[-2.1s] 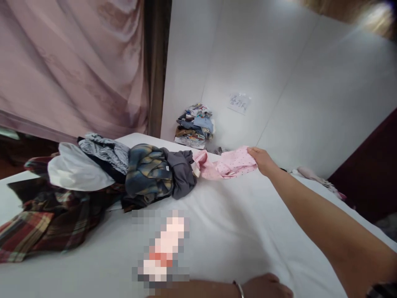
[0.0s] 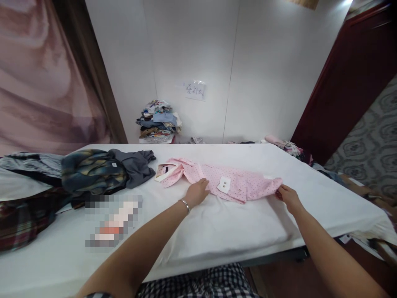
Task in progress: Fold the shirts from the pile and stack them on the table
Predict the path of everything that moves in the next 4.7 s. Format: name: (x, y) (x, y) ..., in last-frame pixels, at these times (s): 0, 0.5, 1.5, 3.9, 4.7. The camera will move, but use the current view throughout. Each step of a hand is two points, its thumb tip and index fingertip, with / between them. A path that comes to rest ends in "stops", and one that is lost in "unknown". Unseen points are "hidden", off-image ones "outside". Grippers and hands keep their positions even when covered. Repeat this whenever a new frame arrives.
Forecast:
pink dotted shirt with white collar: (223, 183) (225, 166) (216, 196) (213, 179) (217, 168)
left hand: (207, 190)/(208, 184) (191, 160)/(192, 164) (164, 197)/(163, 202) (166, 166)/(162, 167) (160, 167)/(159, 164)
right hand: (274, 186)/(274, 187) (286, 169)/(289, 172) (262, 163)/(260, 162) (220, 150)/(217, 148) (280, 171)/(274, 164)

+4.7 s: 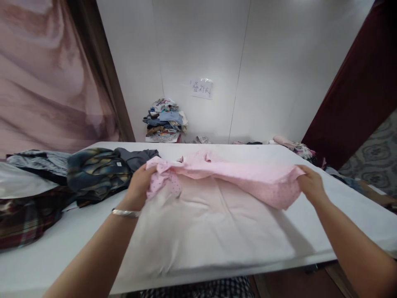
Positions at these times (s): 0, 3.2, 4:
pink dotted shirt with white collar: (223, 172) (196, 182) (195, 186)
left hand: (163, 169)/(163, 165) (199, 194)/(197, 202) (204, 206)/(205, 199)
right hand: (294, 179)/(287, 170) (238, 129)/(238, 126) (214, 213)/(206, 203)

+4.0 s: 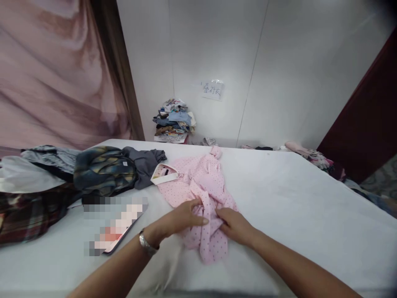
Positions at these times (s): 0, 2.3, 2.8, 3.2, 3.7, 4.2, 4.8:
pink dotted shirt with white collar: (200, 195) (213, 179) (229, 187) (224, 187) (230, 196) (233, 202) (231, 181)
left hand: (209, 221)/(210, 211) (196, 103)/(201, 105) (217, 182)/(214, 185) (194, 187)/(189, 191) (208, 200)/(216, 195) (208, 244)/(218, 244) (218, 201)/(199, 182)
right hand: (219, 226)/(211, 213) (247, 191)/(241, 170) (247, 177)/(242, 179) (248, 190)/(250, 197) (235, 172)/(232, 172) (209, 197)/(211, 185) (251, 124)/(250, 124)

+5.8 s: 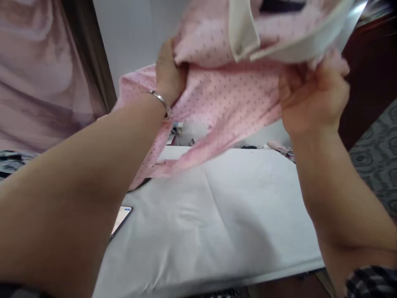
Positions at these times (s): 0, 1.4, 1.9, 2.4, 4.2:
pink dotted shirt with white collar: (223, 91) (198, 191) (194, 200) (183, 196) (202, 196)
left hand: (194, 69)/(190, 55) (163, 196)/(169, 188) (164, 222)/(172, 217) (162, 225)/(172, 219) (150, 218)/(149, 206)
right hand: (319, 61)/(319, 52) (264, 203)/(259, 200) (212, 173)/(208, 169) (186, 147)/(186, 147) (246, 173)/(249, 173)

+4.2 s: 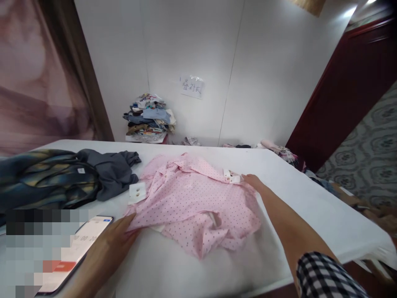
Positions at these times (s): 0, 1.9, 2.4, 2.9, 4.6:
pink dotted shirt with white collar: (195, 200) (201, 210) (194, 189) (193, 189) (196, 202)
left hand: (135, 230)/(135, 215) (105, 254)/(118, 248) (149, 172)/(146, 180) (139, 195)/(132, 189) (124, 207)/(123, 203)

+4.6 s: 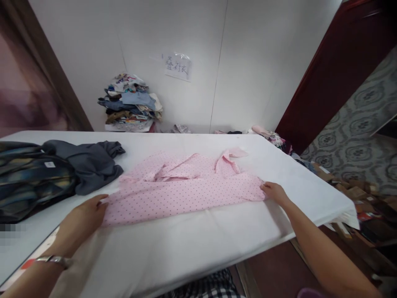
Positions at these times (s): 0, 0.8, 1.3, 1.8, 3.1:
left hand: (107, 200)/(106, 196) (157, 208)/(161, 193) (158, 208)/(161, 192) (153, 196)/(155, 186) (164, 249)/(166, 249)
right hand: (261, 185)/(264, 192) (233, 149)/(236, 155) (238, 137)/(238, 141) (229, 167)/(224, 163) (254, 189)/(255, 176)

